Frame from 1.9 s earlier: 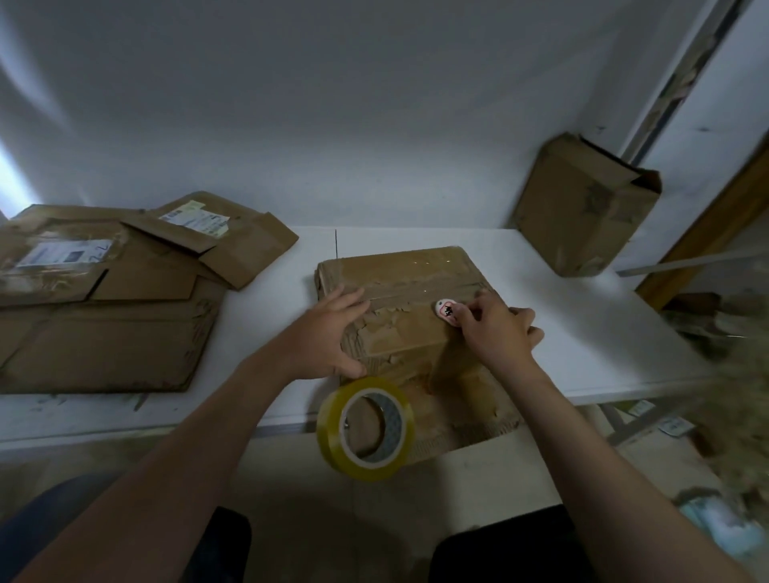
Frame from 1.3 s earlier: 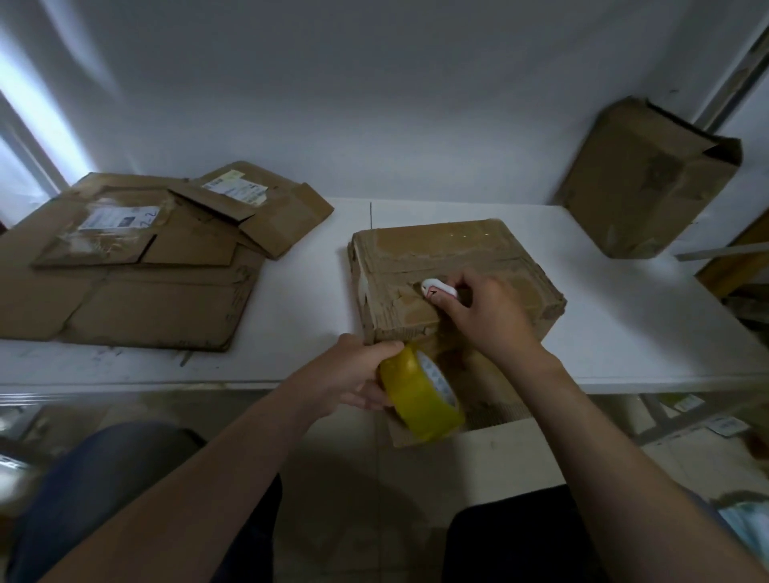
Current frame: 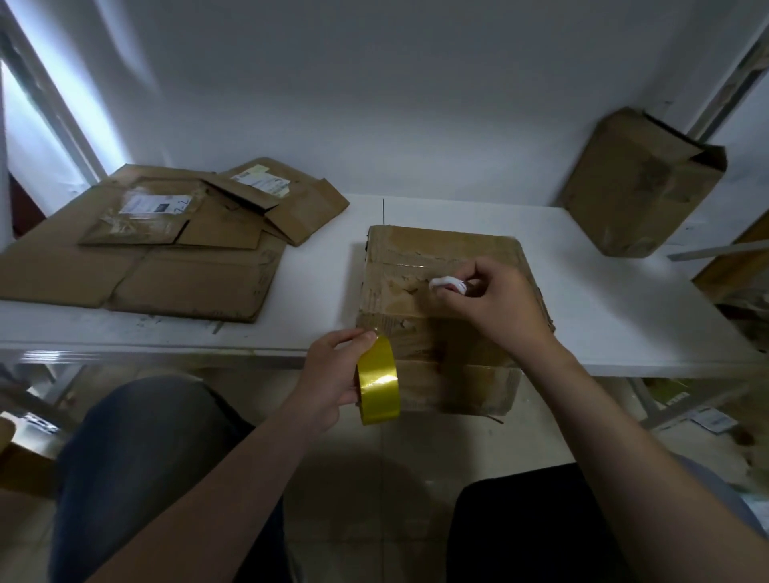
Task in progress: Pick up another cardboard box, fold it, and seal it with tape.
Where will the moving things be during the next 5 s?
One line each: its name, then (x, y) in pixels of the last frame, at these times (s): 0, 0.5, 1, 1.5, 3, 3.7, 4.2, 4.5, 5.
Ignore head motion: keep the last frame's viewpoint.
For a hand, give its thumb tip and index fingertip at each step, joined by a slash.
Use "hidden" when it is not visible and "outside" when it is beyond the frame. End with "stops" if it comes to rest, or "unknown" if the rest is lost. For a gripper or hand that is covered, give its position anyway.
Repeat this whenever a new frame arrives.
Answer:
yellow tape roll: (377, 380) (377, 380) (385, 402) (385, 399) (374, 405) (365, 397) (363, 396) (389, 401) (398, 363)
small white oval box cutter: (448, 286) (368, 302) (377, 302) (393, 302) (463, 258) stops
left hand: (377, 331)/(368, 329) (378, 337)/(371, 327) (381, 351)/(380, 351) (376, 349)/(383, 349) (377, 354)/(377, 354) (362, 348)/(371, 346) (366, 345)/(370, 346) (393, 352)/(405, 353) (396, 310)/(410, 310)
right hand: (437, 291)/(451, 291) (372, 307)/(367, 304) (374, 304)/(365, 296) (384, 310)/(375, 271) (446, 275)/(460, 248) (390, 337)/(387, 291) (398, 339)/(394, 301) (486, 295)/(483, 285) (490, 315)/(497, 319)

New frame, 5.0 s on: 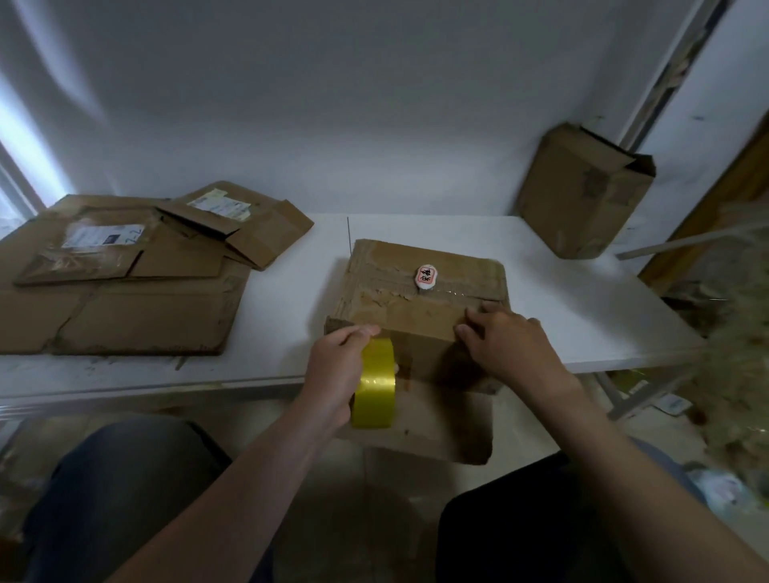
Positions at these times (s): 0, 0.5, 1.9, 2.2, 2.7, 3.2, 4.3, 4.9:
brown cardboard box with taped seam: (421, 327) (426, 281) (393, 281) stops
yellow tape roll: (374, 382) (365, 304) (304, 283) (337, 287) (396, 298) (399, 307) (485, 329) (464, 323)
small white oval box cutter: (425, 276) (425, 276) hidden (465, 329) hidden hidden hidden hidden
left hand: (368, 329)/(382, 328) (372, 248)/(375, 256) (303, 227)/(307, 226) (325, 239)/(335, 227) (379, 257)/(390, 243) (377, 266)/(373, 261) (311, 288)/(311, 285) (305, 290)/(308, 291)
right hand: (460, 325)/(467, 328) (467, 281)/(464, 272) (471, 288)/(479, 291) (469, 317)/(480, 327) (374, 317)/(412, 273) (402, 328)/(393, 284) (478, 339)/(460, 318) (454, 333)/(439, 314)

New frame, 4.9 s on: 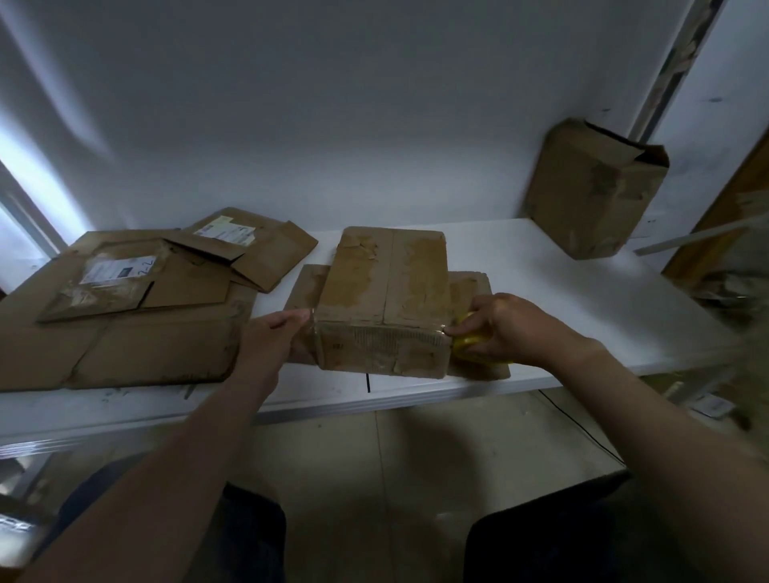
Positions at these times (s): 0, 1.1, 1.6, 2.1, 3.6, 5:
brown cardboard box with taped seam: (384, 303) (384, 303) (392, 295) (394, 293) (391, 293) (395, 281)
yellow tape roll: (469, 337) (467, 337) (465, 334) (465, 333) (460, 338) (434, 353)
left hand: (306, 311)/(309, 312) (451, 355)/(441, 311) (349, 291)/(320, 272) (406, 310)/(357, 277) (331, 311)/(322, 309) (404, 324)/(394, 303)
right hand: (460, 348)/(443, 329) (451, 345)/(439, 333) (448, 349)/(437, 332) (454, 343)/(435, 330) (448, 343)/(430, 330) (419, 369)/(426, 317)

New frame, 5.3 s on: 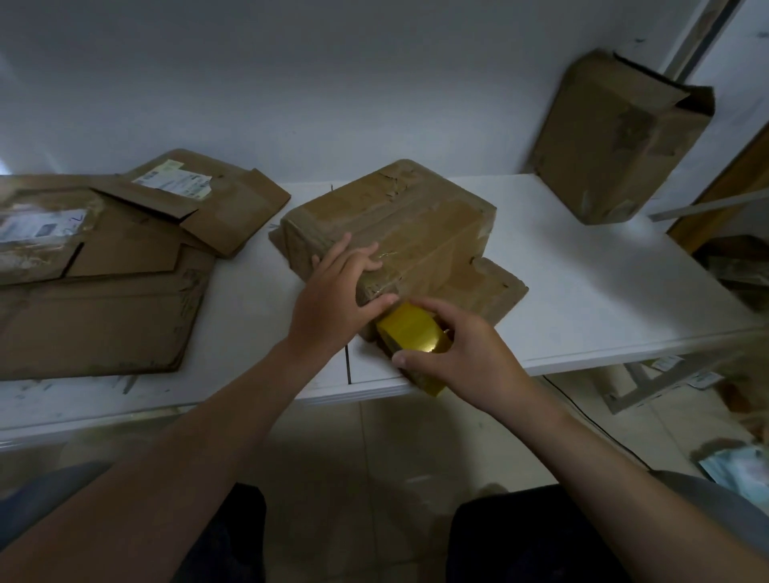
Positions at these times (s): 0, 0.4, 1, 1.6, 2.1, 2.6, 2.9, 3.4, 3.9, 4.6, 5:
brown cardboard box with taped seam: (390, 243) (394, 245) (394, 245) (394, 245) (394, 245) (407, 295) (401, 314) stops
yellow tape roll: (413, 343) (408, 347) (388, 352) (395, 350) (395, 343) (346, 382) (331, 415) (332, 434) (332, 441) (335, 450) (335, 450)
small white oval box cutter: hidden hidden (421, 332) (450, 269) (470, 213) (495, 284) (472, 286) (325, 317) (326, 323) (325, 353) (331, 356)
left hand: (395, 297)/(377, 274) (387, 312)/(383, 340) (366, 320)/(367, 321) (377, 313)/(367, 308) (378, 301)/(369, 289) (342, 335)/(345, 321) (326, 376)/(323, 359) (328, 375)/(314, 365) (329, 377)/(327, 375) (332, 381)/(331, 377) (335, 381)/(336, 379)
right hand: (392, 358)/(404, 294) (379, 370)/(407, 313) (423, 333)/(419, 321) (446, 263)/(452, 267) (467, 200)/(463, 206) (491, 276)/(487, 288) (459, 303)/(450, 281) (307, 327)/(294, 314) (309, 332)/(294, 317) (299, 377)/(286, 359) (313, 375)/(307, 371)

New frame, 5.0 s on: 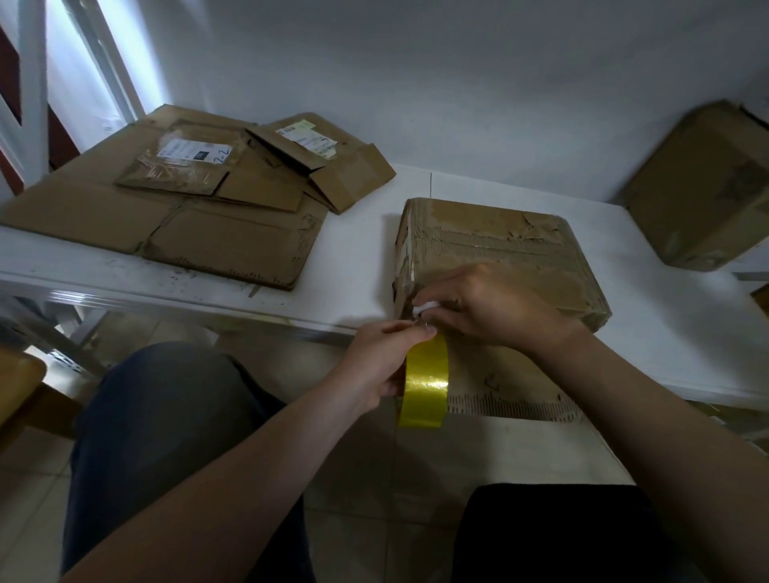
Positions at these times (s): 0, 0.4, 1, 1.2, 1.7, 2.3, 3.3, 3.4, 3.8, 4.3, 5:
brown cardboard box with taped seam: (499, 286) (499, 286) (499, 286) (499, 286) (499, 286) (499, 286) (504, 284) (505, 278) (498, 274) stops
yellow tape roll: (423, 380) (418, 390) (370, 343) (360, 289) (363, 265) (369, 265) (402, 291) (406, 284) (411, 256) (447, 226) (502, 213)
small white oval box cutter: (425, 310) (438, 316) (488, 241) (484, 250) (504, 253) (504, 253) (504, 253) (504, 253) (496, 231) (507, 233) (603, 320)
left hand: (438, 324)/(433, 325) (436, 335)/(428, 336) (389, 289)/(383, 289) (383, 239)/(372, 237) (381, 222)/(372, 221) (384, 219)/(375, 217) (422, 248)/(416, 243) (423, 240)/(417, 236) (425, 215)/(419, 206) (466, 206)/(462, 179) (520, 213)/(525, 179)
right hand: (423, 314)/(418, 311) (434, 322)/(429, 317) (490, 233)/(495, 235) (466, 244)/(468, 244) (420, 320)/(436, 279) (408, 282)/(436, 280) (463, 284)/(471, 262) (463, 275)/(472, 256) (502, 236)/(500, 227) (497, 236)/(502, 227) (597, 322)/(604, 323)

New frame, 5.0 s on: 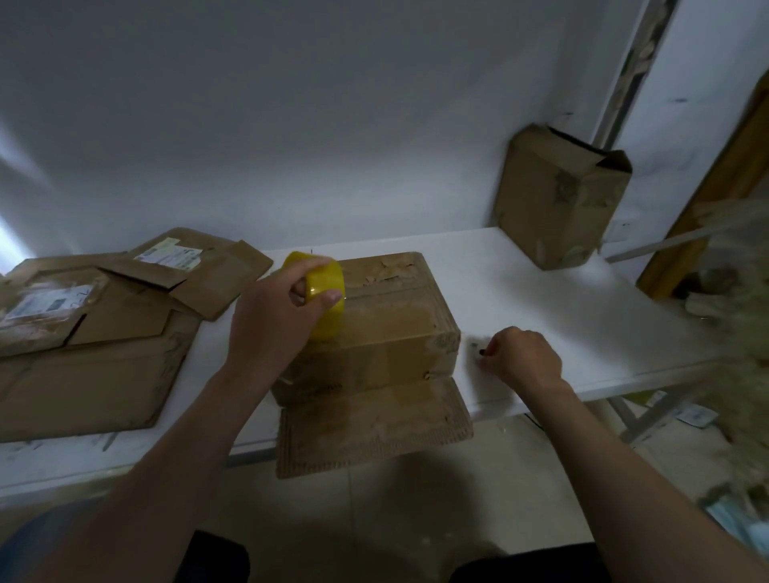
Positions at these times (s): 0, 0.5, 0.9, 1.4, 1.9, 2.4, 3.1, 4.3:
yellow tape roll: (316, 295) (294, 320) (224, 360) (184, 399) (184, 382) (207, 396) (186, 390) (157, 351)
left hand: (333, 290)/(327, 258) (303, 305)/(296, 266) (232, 337)/(218, 284) (187, 349)/(193, 333) (174, 346)/(164, 344) (186, 347)/(188, 350) (162, 338)/(168, 347) (178, 352)/(143, 310)
right hand: (479, 354)/(488, 352) (340, 287)/(343, 263) (233, 308)/(230, 313) (182, 330)/(184, 336) (174, 337)/(181, 339) (180, 340)/(187, 340) (183, 344)/(175, 341) (186, 341)/(188, 339)

